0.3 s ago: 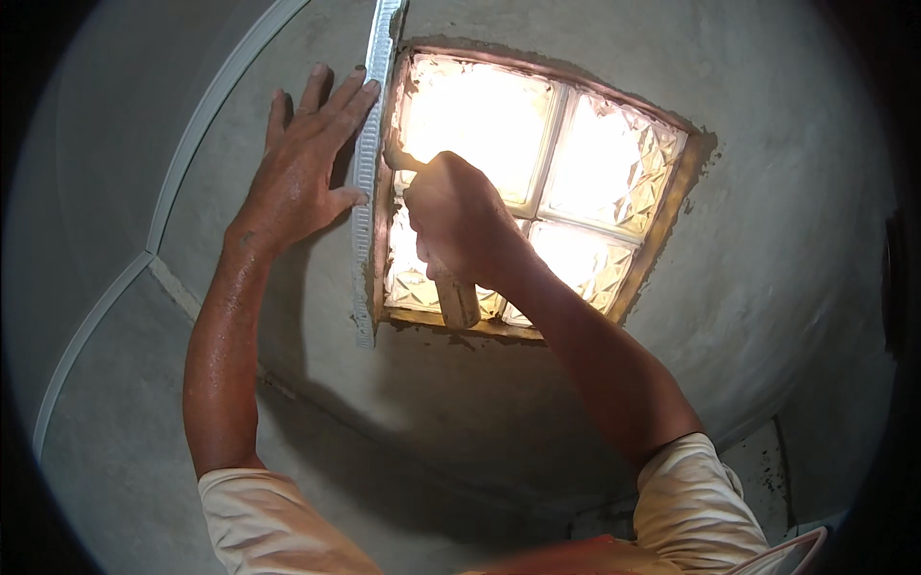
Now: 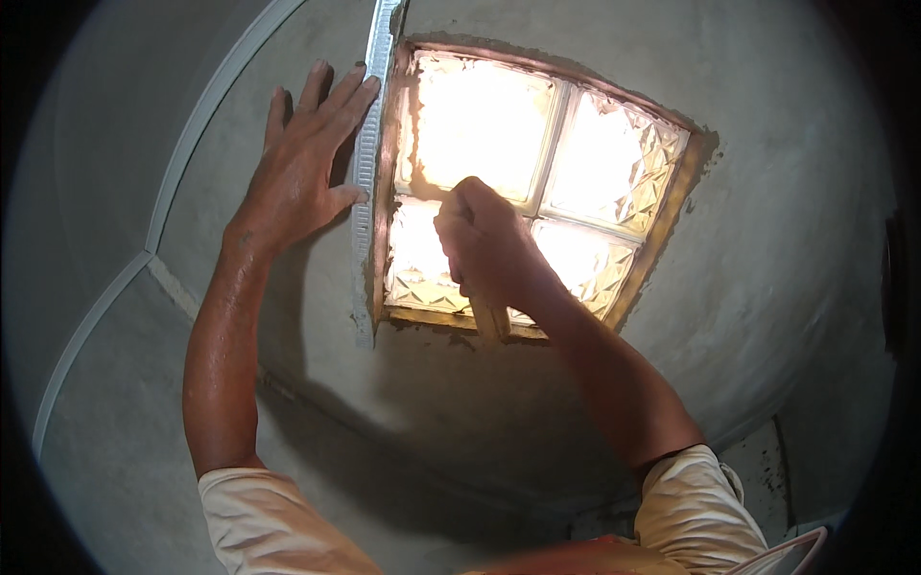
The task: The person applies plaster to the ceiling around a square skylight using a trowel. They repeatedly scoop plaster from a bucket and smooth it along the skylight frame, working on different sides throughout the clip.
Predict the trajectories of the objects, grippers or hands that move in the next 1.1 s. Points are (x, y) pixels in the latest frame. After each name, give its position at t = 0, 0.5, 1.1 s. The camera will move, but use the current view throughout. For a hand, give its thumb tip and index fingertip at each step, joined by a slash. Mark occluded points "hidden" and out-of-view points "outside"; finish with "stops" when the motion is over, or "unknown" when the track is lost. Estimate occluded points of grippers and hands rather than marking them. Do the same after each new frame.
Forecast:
steel trowel with wooden handle: (426, 187) (409, 228) (423, 280)
right hand: (444, 217)/(452, 227) (424, 248)/(436, 240) (459, 311)/(473, 306)

